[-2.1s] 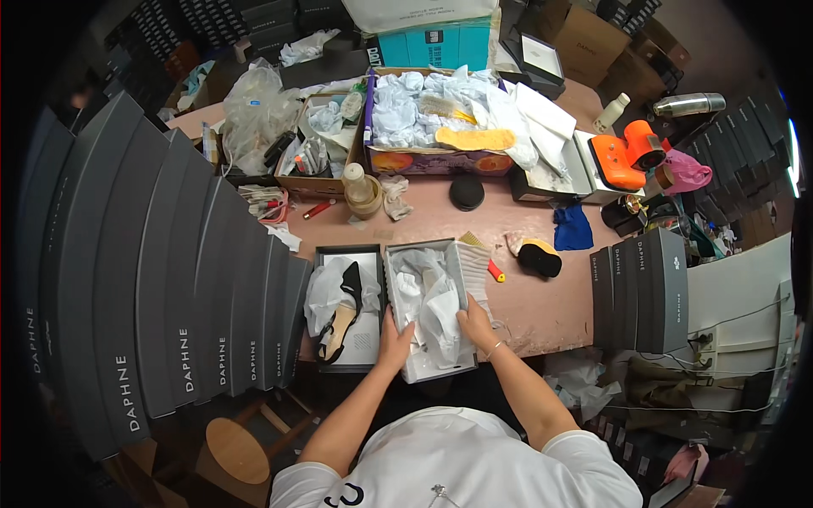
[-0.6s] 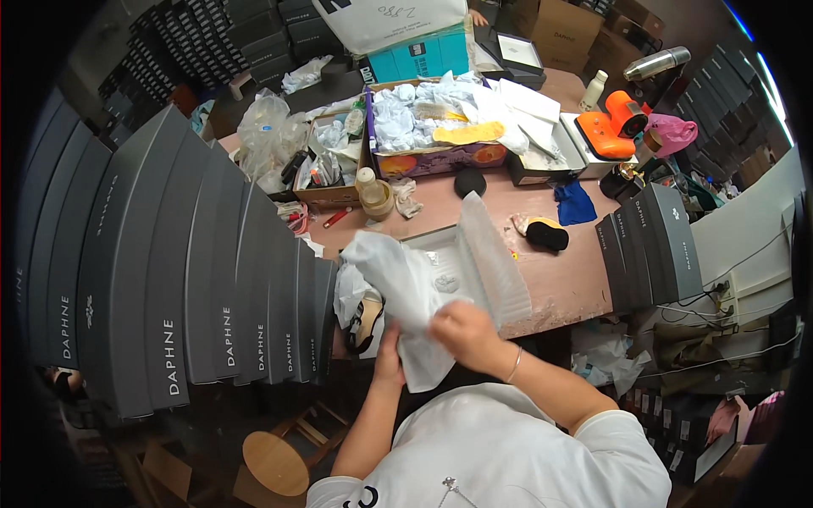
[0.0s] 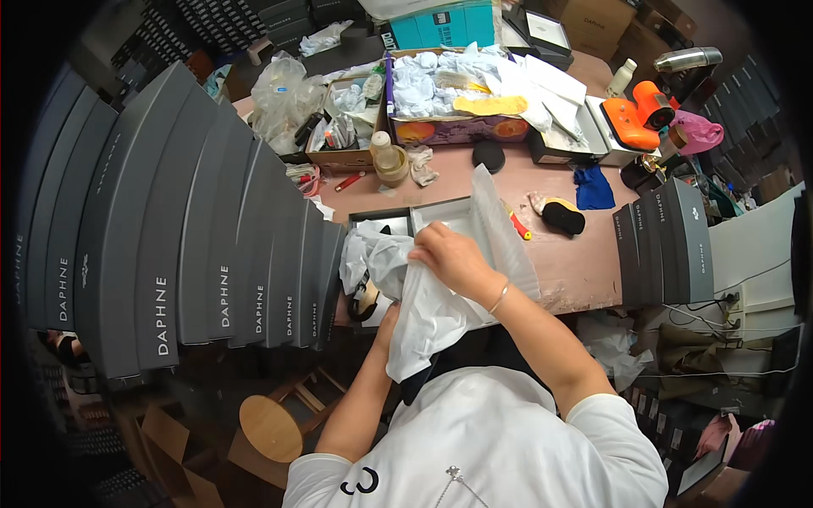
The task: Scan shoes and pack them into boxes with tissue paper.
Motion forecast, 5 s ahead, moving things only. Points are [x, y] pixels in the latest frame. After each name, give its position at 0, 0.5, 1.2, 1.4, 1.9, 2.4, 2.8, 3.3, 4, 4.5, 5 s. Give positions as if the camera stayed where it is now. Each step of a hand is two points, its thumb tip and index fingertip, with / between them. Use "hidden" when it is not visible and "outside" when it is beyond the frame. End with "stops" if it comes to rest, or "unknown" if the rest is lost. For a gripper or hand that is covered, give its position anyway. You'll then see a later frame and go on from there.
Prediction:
black pointed high-heel shoe: hidden hidden [507, 219] [463, 292] [416, 318] [408, 316] [431, 318] [424, 320] [411, 322] [398, 308] [435, 290]
white tissue shoe bag: [417, 305] [405, 289] [443, 270] [453, 257] [453, 257] [453, 257] [453, 257] [453, 257] [453, 257] [453, 257] [469, 284]
ribbed white foam sheet: [500, 235] [500, 235] [500, 235] [500, 235] [500, 235] [500, 235] [500, 235] [500, 235] [500, 235] [500, 235] [529, 229]
left hand: [416, 301]/[428, 289] [338, 295]/[371, 268] [472, 301]/[471, 305] [422, 238]/[448, 250] [387, 313]/[426, 309] [377, 307]/[409, 304] [398, 308]/[434, 301] [395, 311]/[433, 310] [383, 316]/[408, 304] [376, 312]/[400, 306] [417, 288]/[441, 290]
right hand: [419, 251]/[427, 245] [442, 336]/[442, 295] [517, 231]/[524, 213] [504, 296]/[485, 260] [409, 327]/[408, 287] [469, 272]/[463, 243] [427, 304]/[432, 299] [426, 310]/[428, 303] [380, 305]/[392, 306] [427, 317]/[412, 332] [473, 257]/[464, 238]

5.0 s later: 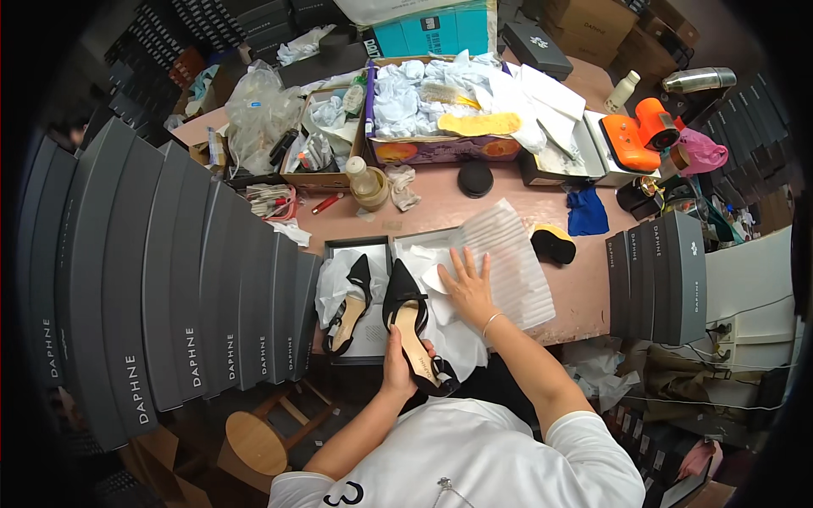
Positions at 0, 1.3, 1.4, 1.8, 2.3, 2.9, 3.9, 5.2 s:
black pointed high-heel shoe: [409, 328] [408, 352] [402, 355] [390, 343] [393, 336] [387, 356] [403, 337] [424, 298]
white tissue shoe bag: [447, 317] [429, 285] [429, 285] [436, 321] [439, 356] stops
ribbed white foam sheet: [511, 267] [489, 274] stops
white foam toe insert: [434, 278] [434, 278] [434, 278] [445, 277] [458, 276] [380, 342] [391, 316] [418, 279]
left hand: [390, 326]/[416, 327] [392, 346]/[409, 337] [385, 347]/[397, 339] [380, 337]/[400, 340] [374, 329]/[401, 326] [375, 350]/[398, 350] [377, 324]/[411, 321] [346, 325]/[357, 308]
right hand: [452, 287]/[443, 268] [405, 347]/[403, 339] [400, 351]/[397, 342] [437, 313]/[429, 297] [462, 281]/[463, 268] [400, 322]/[378, 270] [416, 332]/[407, 314] [435, 312]/[416, 307]

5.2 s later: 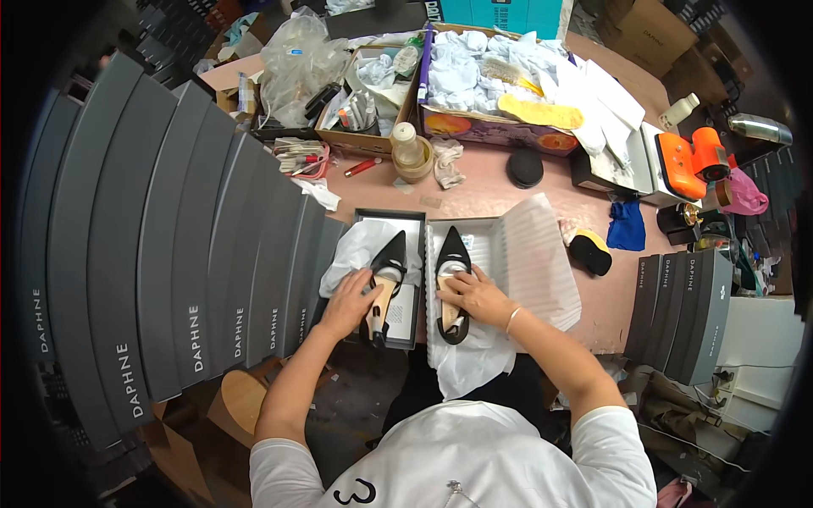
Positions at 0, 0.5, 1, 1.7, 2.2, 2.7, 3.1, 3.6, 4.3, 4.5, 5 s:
black pointed high-heel shoe: [452, 286] [504, 229] [461, 357] [557, 283] [554, 273] stops
black pointed high-heel shoe: [384, 287] [388, 274] [411, 362] [406, 311] [394, 369] [375, 344] [391, 336] [410, 355] [414, 375] [416, 374] [434, 377]
white tissue shoe bag: [473, 359] [473, 359] [473, 359] [473, 359] [487, 348] [463, 236] [472, 228] stops
translucent plastic toe support: hidden hidden hidden hidden hidden hidden [484, 307] [485, 371] [422, 367] [416, 360] [436, 349]
left hand: [366, 302]/[381, 285] [371, 282]/[382, 270] [409, 351]/[431, 336] [417, 315]/[421, 298] [377, 362]/[409, 347] [357, 338]/[383, 315] [372, 329]/[403, 308] [411, 383]/[396, 322] [393, 352]/[428, 350] [401, 355]/[430, 358] [422, 356]/[454, 372]
right hand: [461, 303]/[442, 294] [492, 253]/[491, 244] [475, 335]/[448, 341] [548, 273]/[553, 266] [465, 343]/[462, 342] [479, 309]/[472, 305] [493, 312]/[482, 288] [498, 343]/[469, 337] [422, 380]/[423, 359] [423, 390]/[415, 375] [435, 362]/[442, 345]

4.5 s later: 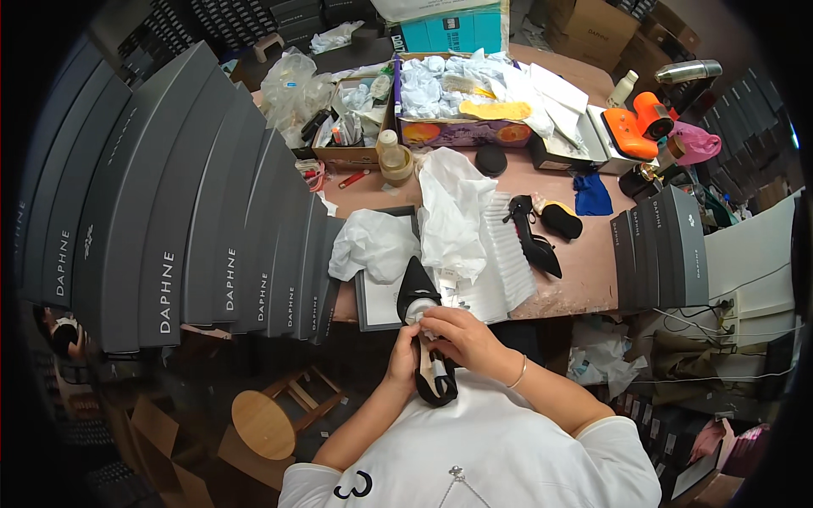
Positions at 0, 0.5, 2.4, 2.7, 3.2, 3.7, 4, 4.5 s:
black pointed high-heel shoe: [532, 239] [532, 239] [494, 300] [479, 293] [477, 281] [467, 265] stops
black pointed high-heel shoe: [426, 337] [442, 335] [448, 311] [439, 306] [439, 289] [410, 276] [407, 284] [381, 290]
translucent plastic toe support: [423, 312] [439, 307] hidden hidden hidden hidden hidden hidden
left hand: [409, 319]/[435, 322] [428, 317]/[460, 330] [463, 347]/[476, 335] [428, 292]/[463, 306] [423, 270]/[464, 287] [416, 270]/[426, 274] [410, 273]/[421, 279] [386, 278]/[398, 281]
right hand: [434, 344]/[425, 323] [441, 321]/[444, 299] [509, 332]/[480, 330] [489, 294]/[465, 307] [487, 274]/[463, 286] [468, 309]/[465, 277] [461, 318]/[452, 301] [440, 329]/[441, 308]

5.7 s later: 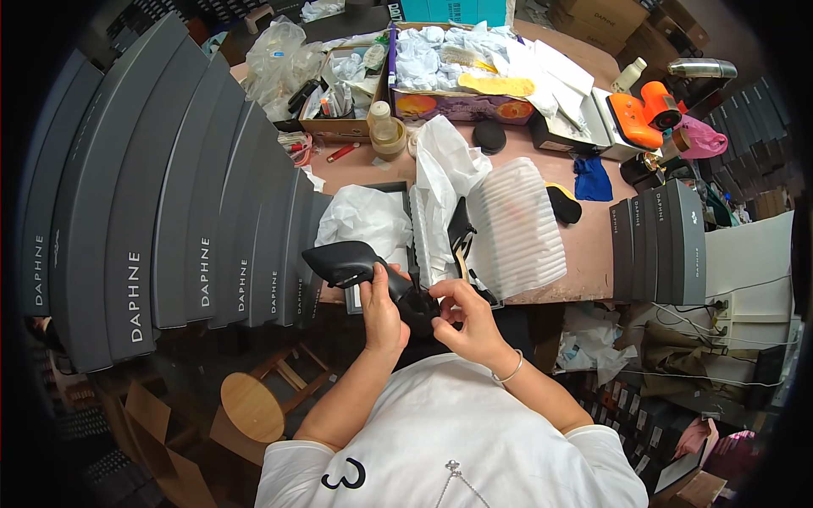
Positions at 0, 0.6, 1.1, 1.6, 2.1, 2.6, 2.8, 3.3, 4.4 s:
black pointed high-heel shoe: [462, 249] [462, 249] [462, 249] [462, 249] [462, 249] [462, 249] [460, 248] [473, 264] [465, 243]
black pointed high-heel shoe: [373, 279] [365, 273] [361, 268] [378, 265] [391, 269] [369, 243] [383, 241] [383, 254] [383, 254]
left hand: [376, 264]/[386, 266] [374, 262]/[383, 260] [390, 263]/[395, 253] [377, 251]/[394, 251] [375, 282]/[408, 274] [375, 244]/[362, 238] [391, 264]/[388, 254] [467, 271]/[481, 262] [478, 271]/[478, 266]
right hand: [436, 319]/[435, 295] [447, 309]/[446, 293] [437, 303]/[443, 300] [436, 346]/[445, 330] [424, 350]/[432, 319] [467, 300]/[472, 277] [467, 295]/[471, 287] [522, 281]/[497, 277] [516, 277]/[469, 279]

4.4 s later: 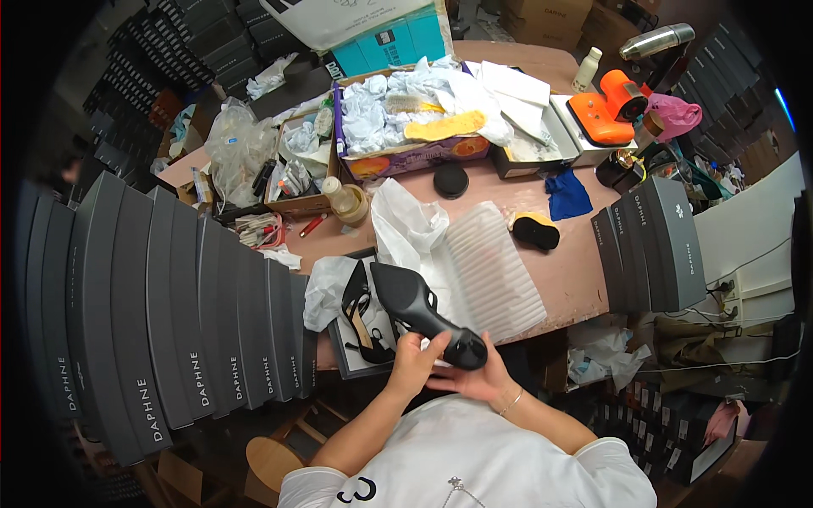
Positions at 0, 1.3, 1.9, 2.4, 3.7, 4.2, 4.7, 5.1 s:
black pointed high-heel shoe: [424, 314] [548, 341] [537, 454] [481, 414] hidden hidden hidden hidden
black pointed high-heel shoe: [361, 315] [361, 315] [361, 315] [361, 315] [351, 314] [429, 350] [441, 388] [436, 404]
white tissue shoe bag: [406, 226] [422, 259] [450, 242] [436, 321] [557, 293] stops
white tissue shoe bag: [328, 288] [328, 288] [328, 288] [328, 288] [328, 288] [338, 293] [410, 271] [388, 306]
left hand: [444, 336]/[447, 328] [432, 220]/[428, 225] [411, 275]/[432, 257] [422, 385]/[449, 372] [363, 334]/[360, 334] [317, 311]/[321, 312] [377, 316]/[377, 310] [374, 337]/[365, 313]
right hand: [487, 332]/[443, 339] [567, 362]/[528, 328] [581, 462]/[528, 404] [494, 404]/[469, 375] [505, 394]/[504, 375] [471, 397]/[453, 368] [504, 413]/[472, 392] [481, 422]/[463, 403]

